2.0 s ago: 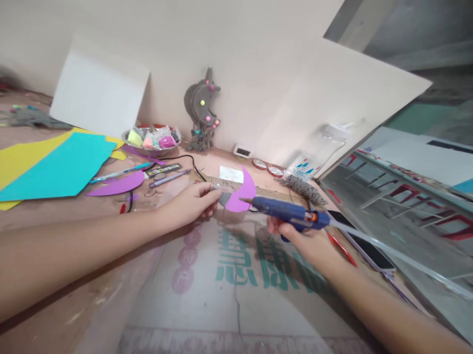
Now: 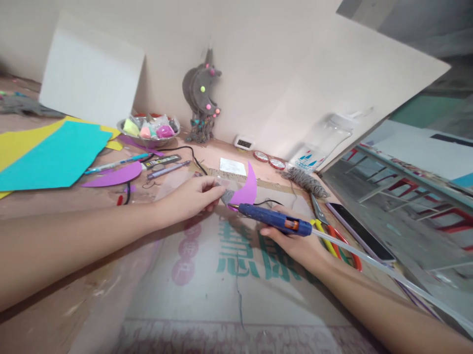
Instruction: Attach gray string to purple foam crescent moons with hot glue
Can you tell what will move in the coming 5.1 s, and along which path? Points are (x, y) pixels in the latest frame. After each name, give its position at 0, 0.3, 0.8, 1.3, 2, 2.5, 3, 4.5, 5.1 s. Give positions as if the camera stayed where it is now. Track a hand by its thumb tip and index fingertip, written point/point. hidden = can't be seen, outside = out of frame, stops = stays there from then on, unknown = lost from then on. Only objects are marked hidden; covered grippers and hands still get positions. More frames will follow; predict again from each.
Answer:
blue hot glue gun: (275, 219) (275, 220) (276, 218) (278, 215) (279, 213) (280, 212) (279, 211) (280, 210) (284, 214)
right hand: (259, 227)/(268, 227) (260, 226)/(268, 227) (260, 225)/(268, 226) (262, 221)/(268, 223) (263, 220)/(267, 222) (263, 218)/(272, 222) (263, 217)/(266, 219) (265, 216)/(272, 221) (267, 220)/(271, 224)

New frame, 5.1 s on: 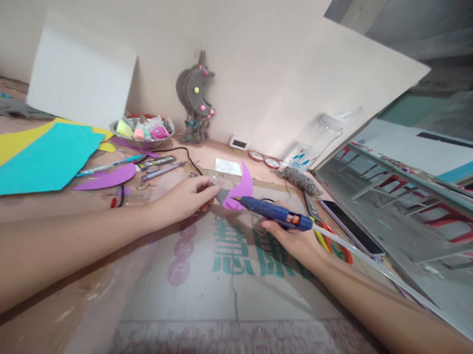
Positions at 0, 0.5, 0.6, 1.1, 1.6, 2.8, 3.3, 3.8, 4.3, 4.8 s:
blue hot glue gun: (276, 212) (294, 158) (275, 154) (245, 158) stops
purple foam crescent with gray string wrapping: (240, 194) (246, 199) (246, 199) (245, 194) (240, 183) (241, 218) (238, 221) (238, 222) (236, 219) (235, 218)
left hand: (223, 190)/(212, 201) (225, 193)/(214, 204) (224, 192)/(214, 203) (223, 189)/(212, 200) (219, 180)/(212, 194) (230, 221)/(231, 207) (229, 223)/(227, 211) (225, 221)/(229, 214) (222, 203)/(224, 206) (215, 199)/(222, 201)
right hand: (261, 219)/(265, 222) (284, 166)/(278, 169) (267, 161)/(267, 164) (243, 166)/(245, 167) (229, 225)/(225, 201) (248, 195)/(246, 206) (245, 197)/(244, 208) (244, 198)/(245, 208) (244, 198)/(243, 209) (246, 206)/(245, 209)

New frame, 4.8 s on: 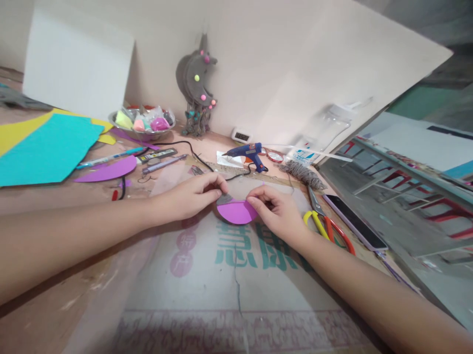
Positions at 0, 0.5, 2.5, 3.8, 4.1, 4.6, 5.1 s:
purple foam crescent with gray string wrapping: (238, 211) (239, 215) (255, 224) (253, 224) (253, 210) (258, 197) (256, 201)
left hand: (218, 192)/(225, 194) (218, 196)/(226, 199) (227, 198)/(234, 189) (230, 200)/(216, 206) (229, 189)/(217, 197) (231, 189)/(221, 199) (231, 202)/(215, 204)

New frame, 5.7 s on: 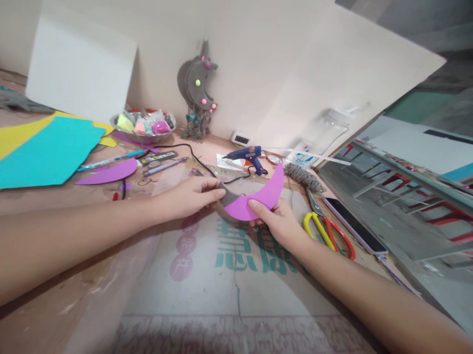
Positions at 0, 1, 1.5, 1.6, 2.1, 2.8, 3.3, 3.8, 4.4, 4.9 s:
purple foam crescent with gray string wrapping: (256, 204) (260, 197) (258, 198) (258, 198) (260, 201) (259, 233) (255, 230) (252, 216) (257, 201) (235, 237)
small metal thread snips: (197, 172) (197, 172) (197, 172) (197, 172) (197, 172) (197, 172) (195, 174) (220, 185) (272, 207) (259, 203)
left hand: (227, 195)/(219, 204) (225, 199)/(223, 205) (229, 200)/(219, 208) (227, 200)/(219, 207) (230, 190)/(222, 201) (228, 220)/(224, 226) (227, 222)/(224, 228) (231, 210)/(218, 217) (228, 181)/(223, 201) (235, 203)/(233, 200)
right hand: (248, 201)/(250, 217) (257, 194)/(256, 209) (255, 194)/(256, 212) (255, 194)/(257, 212) (258, 193)/(258, 210) (250, 182)/(243, 177) (200, 179)/(199, 173) unknown

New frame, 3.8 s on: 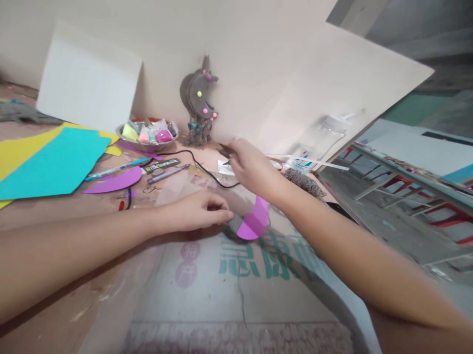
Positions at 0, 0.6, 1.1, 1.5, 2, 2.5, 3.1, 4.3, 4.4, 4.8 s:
purple foam crescent with gray string wrapping: (253, 222) (258, 207) (237, 243) (235, 235) (232, 238) (231, 240) stops
small metal thread snips: (224, 193) (273, 214) (261, 210) (259, 206) (257, 213) (254, 212) stops
left hand: (233, 216)/(221, 224) (230, 188)/(225, 207) (237, 209)/(234, 206) (233, 207)/(230, 205) (229, 214)/(232, 212) stops

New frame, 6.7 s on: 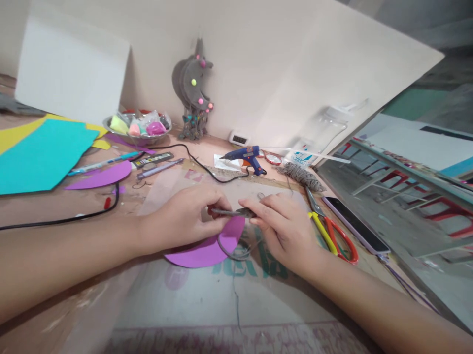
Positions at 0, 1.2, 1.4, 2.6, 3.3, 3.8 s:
small metal thread snips: (245, 212) (240, 216) stops
right hand: (254, 218)/(242, 201) (248, 221)/(236, 204) (246, 223)/(234, 206) (249, 221)/(236, 206) (248, 221)/(234, 205) (251, 218)/(238, 203)

